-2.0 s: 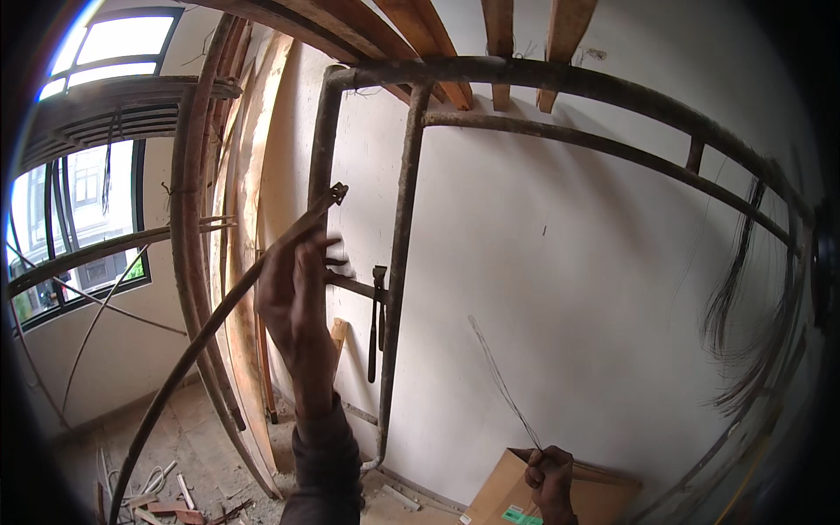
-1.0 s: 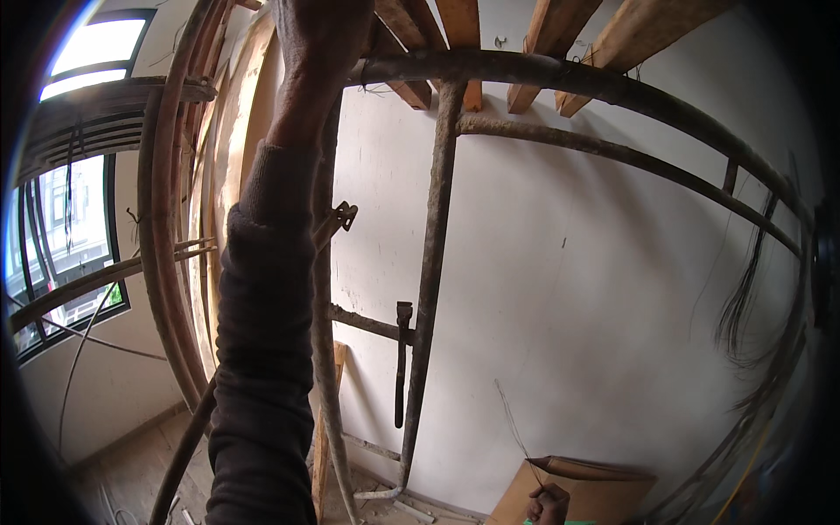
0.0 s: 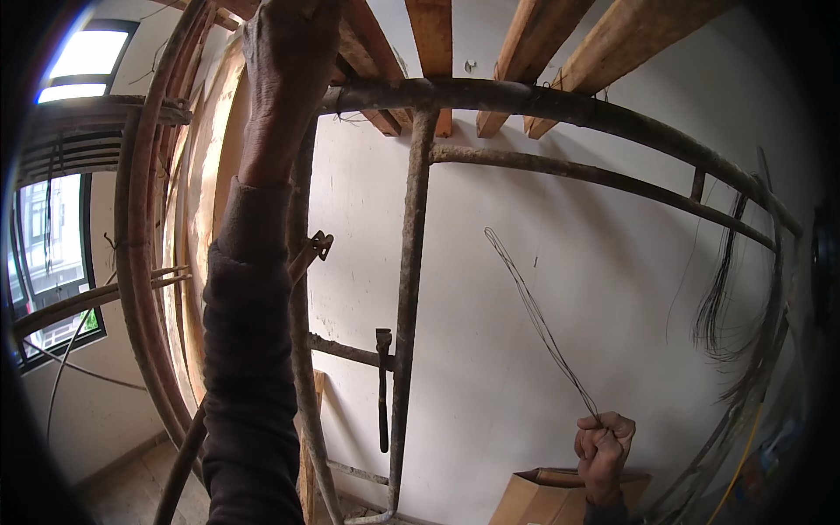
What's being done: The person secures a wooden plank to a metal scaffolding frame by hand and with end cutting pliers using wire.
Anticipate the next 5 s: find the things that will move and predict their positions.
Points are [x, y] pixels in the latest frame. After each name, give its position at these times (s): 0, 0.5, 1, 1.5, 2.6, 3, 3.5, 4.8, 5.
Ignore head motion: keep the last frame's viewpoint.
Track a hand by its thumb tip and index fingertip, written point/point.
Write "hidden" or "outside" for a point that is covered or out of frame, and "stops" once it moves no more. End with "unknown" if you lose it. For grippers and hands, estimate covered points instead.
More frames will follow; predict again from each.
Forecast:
folded thin tie wire: [545, 333] [582, 278] [578, 300] [596, 264] [484, 37] [470, 17] [416, 25] [407, 40] [410, 38]
left hand: outside [425, 33]/[398, 15] [442, 47]/[419, 28] [445, 41]/[424, 14] [382, 104]/[380, 93] [407, 133]/[414, 122] [418, 112]/[425, 100] [451, 106]/[440, 76] [451, 97]/[440, 72]
right hand: [598, 430]/[581, 431] [628, 385]/[609, 382] [635, 396]/[616, 392] [651, 355]/[631, 345] [528, 60]/[509, 40] [510, 26]/[497, 11] outside outside outside

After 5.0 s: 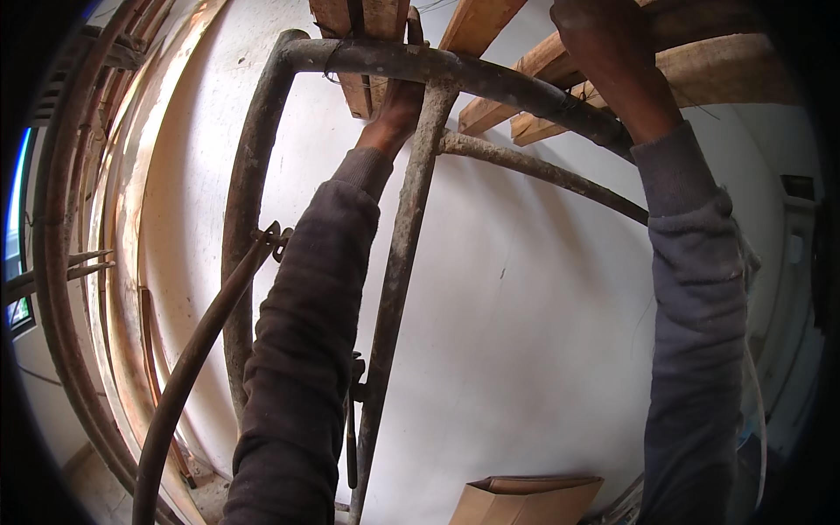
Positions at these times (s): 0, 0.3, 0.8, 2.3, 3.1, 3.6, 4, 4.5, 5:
folded thin tie wire: [440, 4] [440, 3] [443, 22] [498, 45] [497, 45] [491, 48] [492, 48] stops
left hand: [452, 83]/[443, 54] [449, 67]/[438, 45] [449, 67]/[435, 44] [407, 99]/[423, 92] [429, 119]/[440, 114] [437, 109]/[447, 105] [437, 100]/[461, 102] [439, 107]/[448, 96] [458, 113]/[470, 104]
right hand: outside outside outside [527, 91]/[531, 90] [517, 86]/[511, 84] [490, 98]/[486, 97] [496, 106]/[483, 108] [507, 107]/[486, 100] [505, 106]/[485, 101]

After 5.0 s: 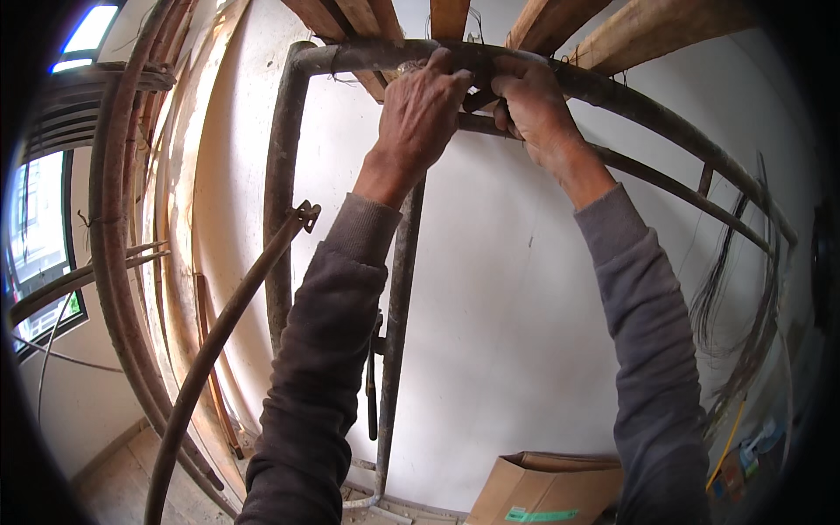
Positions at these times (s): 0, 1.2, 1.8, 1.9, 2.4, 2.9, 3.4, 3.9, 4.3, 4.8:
folded thin tie wire: [478, 31] [466, 48] [466, 55] [467, 54] [470, 55] [430, 34] [436, 44] [454, 49] [463, 59] [469, 60]
left hand: [453, 92]/[463, 83] [452, 73]/[451, 74] [466, 53]/[454, 49] [465, 54]/[451, 51] [460, 65]/[454, 68] [463, 69]/[459, 83] [462, 64]/[462, 74] [458, 67]/[459, 72] [462, 62]/[449, 77] [459, 69]/[451, 56]
right hand: [493, 80]/[476, 78] [473, 67]/[473, 70] [469, 93]/[471, 88] [468, 94]/[471, 92] [477, 72]/[479, 65] [459, 42]/[451, 38] [469, 49]/[468, 41] [482, 47]/[467, 29] [484, 74]/[476, 62] [471, 96]/[462, 84]

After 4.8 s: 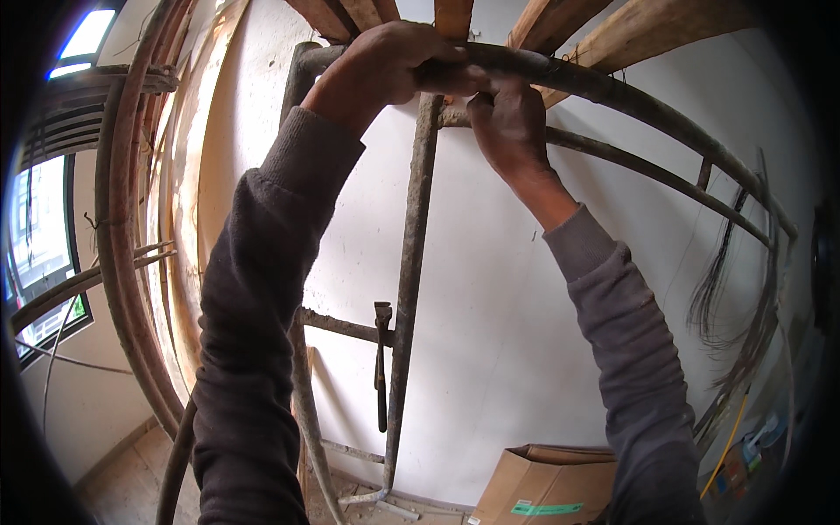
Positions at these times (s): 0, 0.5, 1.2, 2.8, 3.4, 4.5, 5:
end cutting pliers: [381, 357] [381, 357] [381, 357] [381, 357] [366, 356] [450, 272] [482, 164]
left hand: [463, 68]/[455, 55] [468, 59]/[450, 66] [461, 53]/[448, 73] unknown
right hand: [475, 94]/[465, 82] [424, 94]/[418, 78] [440, 335]/[407, 331] [426, 442]/[412, 441] outside [476, 366]/[464, 307] [547, 214]/[514, 181]

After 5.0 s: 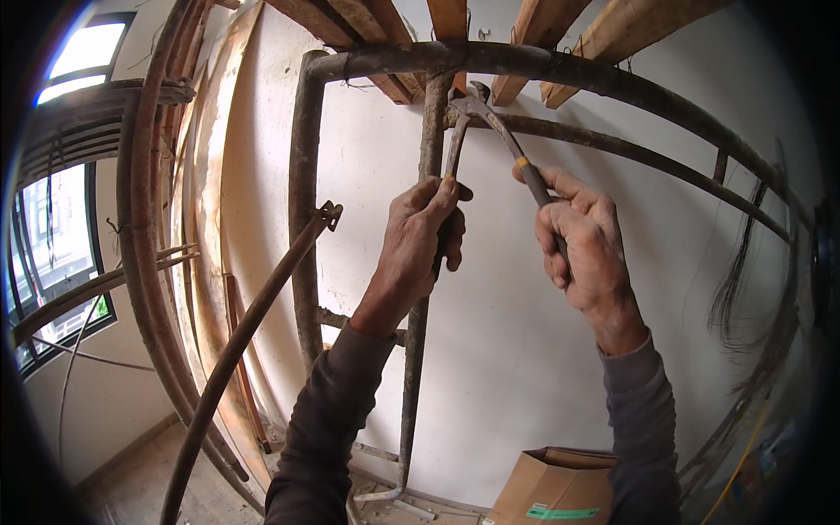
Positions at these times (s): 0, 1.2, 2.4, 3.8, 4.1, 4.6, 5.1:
end cutting pliers: [488, 164] [487, 141] [485, 138] [489, 146] [494, 148] [490, 147] [497, 156]
left hand: [454, 176]/[468, 199] [475, 144]/[497, 156] [487, 108]/[495, 122] [499, 126]/[505, 136] [492, 130]/[505, 140] [469, 79]/[516, 114] [504, 103]/[515, 122]
right hand: [552, 213]/[521, 180] [492, 198]/[484, 163] [461, 203]/[469, 220] [482, 216]/[487, 214] [484, 208]/[483, 204] [519, 190]/[468, 164] [511, 178]/[481, 211]

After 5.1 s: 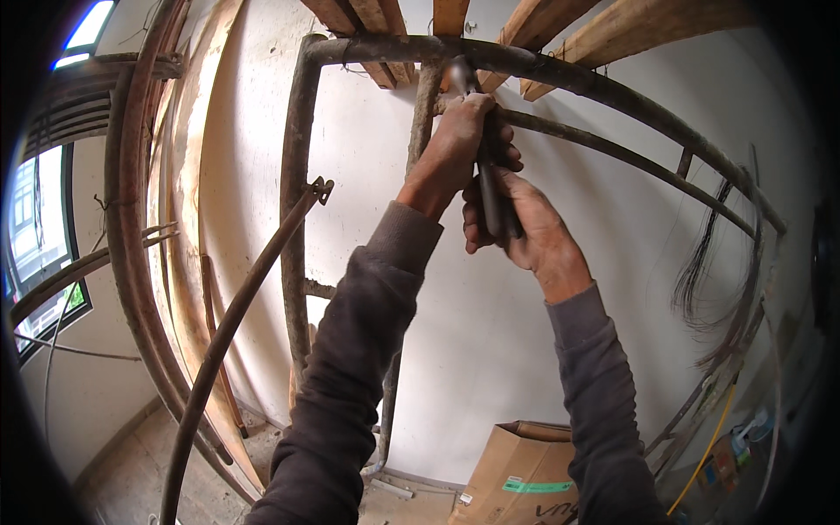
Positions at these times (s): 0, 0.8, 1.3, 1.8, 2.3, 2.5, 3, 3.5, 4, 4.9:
end cutting pliers: [482, 142] [489, 128] [492, 132] [493, 138] [507, 135] [510, 121] [527, 119] [529, 129] [530, 127] [524, 123]
left hand: [491, 96]/[499, 113] [497, 136]/[502, 116] [514, 106]/[503, 126] [467, 102]/[515, 115] [480, 106]/[522, 117] [495, 99]/[526, 121] [510, 100]/[534, 120] [522, 96]/[553, 104] [554, 100]/[563, 113] [543, 94]/[554, 111]
right hand: [494, 162]/[465, 189] [491, 187]/[507, 148] [493, 196]/[487, 169] [521, 183]/[470, 158] [536, 165]/[510, 179] [523, 177]/[546, 165] [557, 174]/[543, 168] [557, 172]/[531, 159] [569, 174]/[543, 154] [546, 170]/[562, 136]

